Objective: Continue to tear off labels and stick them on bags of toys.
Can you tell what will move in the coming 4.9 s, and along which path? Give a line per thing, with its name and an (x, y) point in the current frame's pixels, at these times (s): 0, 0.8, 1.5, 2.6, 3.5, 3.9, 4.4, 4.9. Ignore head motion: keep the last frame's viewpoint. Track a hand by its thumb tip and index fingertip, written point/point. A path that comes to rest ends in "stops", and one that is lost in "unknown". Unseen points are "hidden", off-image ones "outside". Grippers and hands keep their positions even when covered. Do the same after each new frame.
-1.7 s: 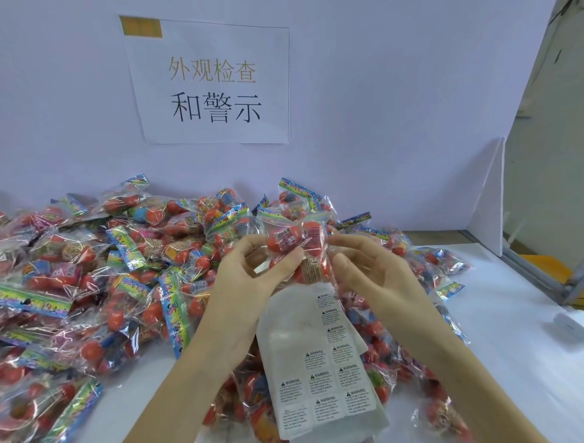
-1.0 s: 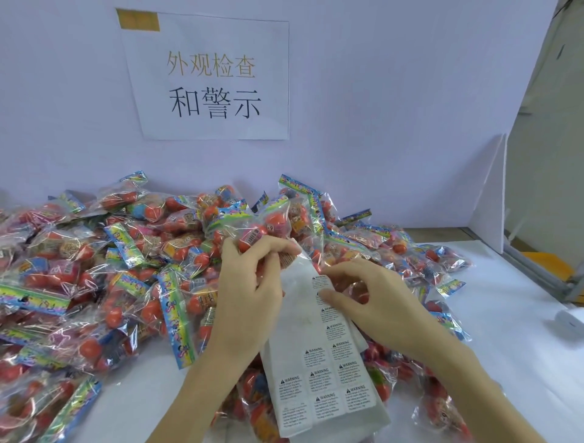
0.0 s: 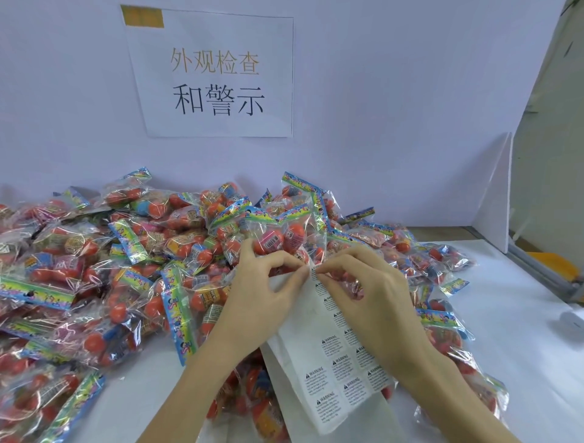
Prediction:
sheet of warning labels: (327, 347) (323, 351) (322, 349) (323, 343) (323, 370) stops
clear bag of red and pink toys: (278, 235) (276, 246) (278, 243) (275, 243) (279, 229) (274, 230) (281, 232) (292, 236)
small white warning label: (320, 284) (319, 282) (310, 276) (312, 273) (324, 250) (320, 251) (323, 258) (329, 251)
small white warning label: (330, 302) hidden hidden hidden (336, 319) stops
left hand: (307, 268)/(311, 273) (311, 280)/(305, 268) (303, 267)/(308, 273) (301, 264)/(305, 270) (326, 251)/(321, 255) (308, 252)/(309, 253) (316, 260)/(315, 256) (312, 267)/(299, 207)
right hand: (323, 277)/(321, 271) (312, 285)/(316, 280) (312, 281)/(318, 271) (320, 278)/(313, 276) (335, 257)/(333, 247) (333, 256)/(331, 237) (333, 254)/(328, 258) (340, 249)/(333, 248)

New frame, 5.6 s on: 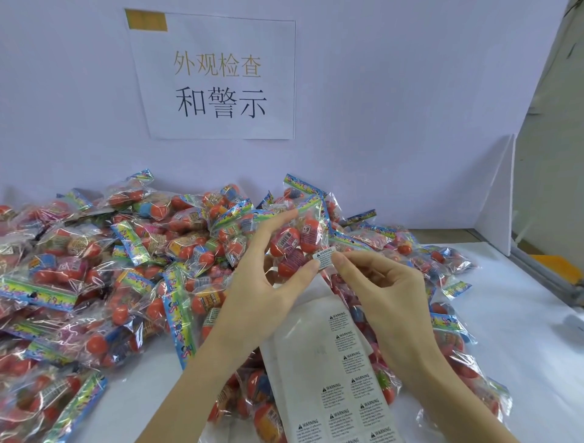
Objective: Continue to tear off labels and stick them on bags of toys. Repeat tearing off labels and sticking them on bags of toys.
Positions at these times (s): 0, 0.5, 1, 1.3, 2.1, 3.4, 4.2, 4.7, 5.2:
clear bag of red and pink toys: (294, 239) (292, 242) (285, 236) (302, 243) (307, 245) hidden hidden hidden hidden
clear bag of red and blue toys: hidden hidden hidden hidden hidden (381, 302) (381, 302) (380, 305) (353, 250)
small white warning label: (325, 258) (319, 261) (307, 251) (322, 267) (330, 268) hidden hidden hidden hidden
small white warning label: (339, 321) (339, 321) (339, 321) (339, 321) (339, 321) (340, 331) (342, 328) (338, 325) (349, 338)
left hand: (316, 264)/(303, 211) (312, 263)/(298, 219) (299, 253)/(283, 210) (321, 264)/(305, 212) (322, 266)/(310, 216) (332, 309)/(331, 293) (341, 334)/(338, 310) (339, 329)/(349, 298) (337, 276)/(317, 234)
right hand: (336, 257)/(335, 259) (331, 260)/(330, 260) (351, 247)/(349, 234) (329, 259)/(315, 262) (339, 260)/(321, 254) (463, 200)/(428, 195) (384, 250)/(378, 242) (371, 311)/(378, 299) (358, 255)/(367, 234)

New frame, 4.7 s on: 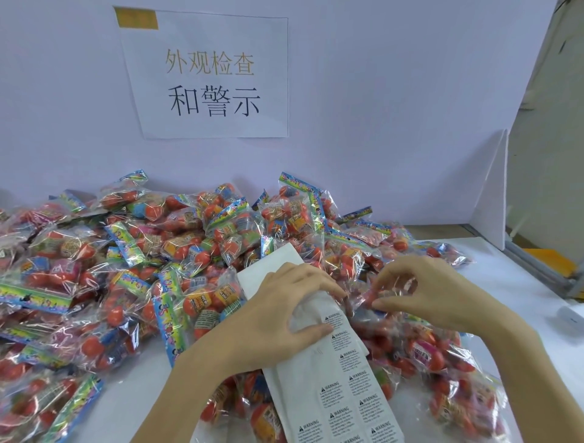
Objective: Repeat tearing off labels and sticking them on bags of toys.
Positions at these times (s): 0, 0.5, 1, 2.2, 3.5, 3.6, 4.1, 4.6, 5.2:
clear bag of red and blue toys: (376, 301) (347, 247) (291, 243) (313, 255) (310, 269) (314, 270) (313, 282) (325, 283) (319, 301)
small white warning label: (334, 322) (346, 337) stops
left hand: (335, 326)/(345, 294) (332, 273)/(312, 231) (293, 245)/(278, 233) (289, 238)/(285, 251) (287, 234)/(287, 246) (287, 236)/(288, 248) (297, 243)/(300, 254) (294, 241)/(298, 249) (317, 261)/(318, 260)
right hand: (368, 307)/(374, 295) (353, 252)/(361, 231) (326, 297)/(330, 265) (342, 249)/(337, 246) (347, 251)/(339, 257) (353, 249)/(347, 253) (342, 255)/(335, 253) (355, 245)/(342, 231) (334, 252)/(322, 269)

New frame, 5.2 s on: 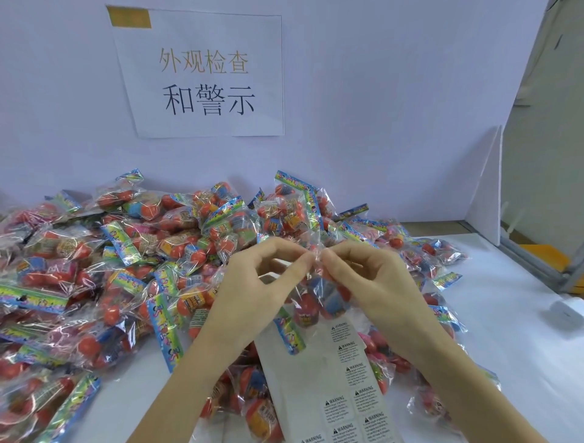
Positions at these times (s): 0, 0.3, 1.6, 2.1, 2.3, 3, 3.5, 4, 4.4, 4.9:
clear bag of red and blue toys: (310, 297) (287, 269) (300, 272) (308, 288) (304, 284) (308, 256) (313, 231) (309, 232) (305, 236) (286, 230)
left hand: (311, 257)/(311, 257) (269, 237)/(269, 238) (282, 235)/(290, 235) (303, 246)/(301, 251) (294, 250)/(295, 256) (290, 252)/(287, 252) (289, 239)/(290, 241) (284, 234)/(287, 240) (274, 239)/(269, 236) (289, 237)/(290, 246)
right hand: (327, 248)/(315, 266) (334, 245)/(318, 253) (335, 248)/(317, 252) (331, 253)/(317, 253) (331, 255)/(317, 255) (346, 241)/(333, 262) (324, 256)/(319, 256) (335, 252)/(329, 243) (335, 246)/(327, 250) (316, 266)/(306, 247)

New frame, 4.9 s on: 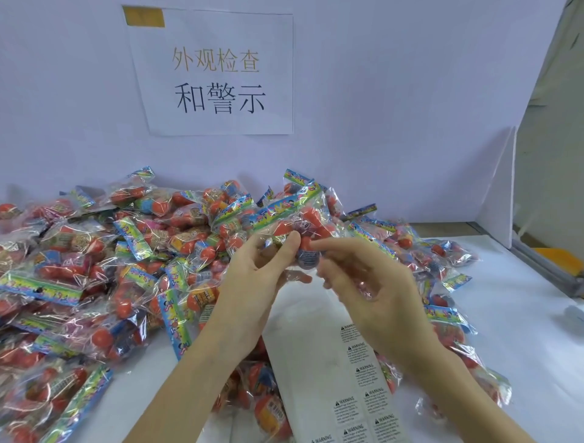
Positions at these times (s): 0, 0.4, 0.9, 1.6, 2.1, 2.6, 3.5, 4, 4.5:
sheet of warning labels: (331, 375) (331, 375) (331, 375) (348, 360) (346, 355) (345, 353) (329, 374) stops
clear bag of red and blue toys: (297, 228) (306, 233) (307, 233) (290, 236) (298, 243) (292, 242) (304, 232) (302, 235) (300, 239)
small white warning label: (349, 332) (349, 332) (349, 332) (350, 312) (335, 297) (329, 294) (340, 252) (331, 257) (327, 261)
left hand: (300, 235)/(300, 244) (299, 237)/(305, 236) (298, 234)/(270, 207) (330, 271)/(325, 250) (321, 275)/(321, 285) (318, 272)/(318, 285) (315, 263)/(313, 206) (318, 260)/(319, 215) (321, 256)/(315, 220)
right hand: (326, 264)/(316, 245) (339, 245)/(335, 266) (344, 249)/(329, 258) (333, 296)/(342, 284) (341, 298)/(337, 282) (334, 288)/(331, 283) (351, 244)/(338, 245) (344, 249)/(335, 252) (337, 253)/(332, 253)

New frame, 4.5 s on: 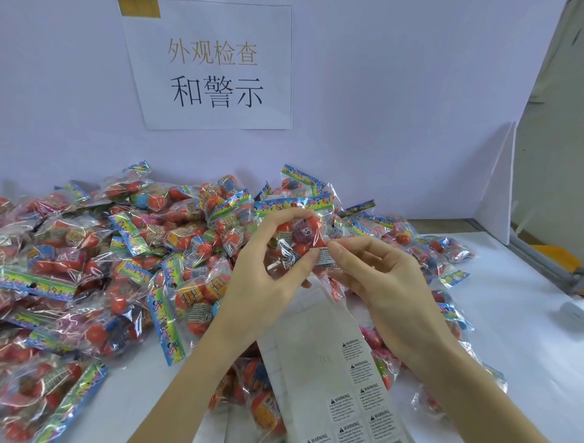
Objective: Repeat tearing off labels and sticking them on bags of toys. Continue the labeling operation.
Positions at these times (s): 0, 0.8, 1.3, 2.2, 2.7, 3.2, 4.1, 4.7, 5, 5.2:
clear bag of red and blue toys: (297, 234) (302, 232) (306, 231) (502, 148) hidden hidden hidden hidden hidden hidden
clear bag of red and orange toys: hidden hidden hidden (355, 255) (355, 255) (355, 255) (357, 221) (312, 235) (311, 243) (316, 248)
left hand: (318, 252)/(312, 215) (310, 250)/(312, 212) (317, 254)/(313, 208) (284, 224)/(281, 205) (296, 238)/(302, 246) (315, 268)/(319, 268) (317, 256)/(295, 223) (306, 245)/(299, 236) (300, 224)/(298, 227) (302, 243)/(302, 242)
right hand: (334, 249)/(329, 249) (333, 245)/(316, 237) (332, 245)/(329, 243) (465, 185)/(463, 161) (409, 212)/(395, 209) (369, 284)/(377, 262) (370, 234)/(375, 213) (324, 259)/(321, 245) (329, 261)/(320, 254) (349, 240)/(328, 240)

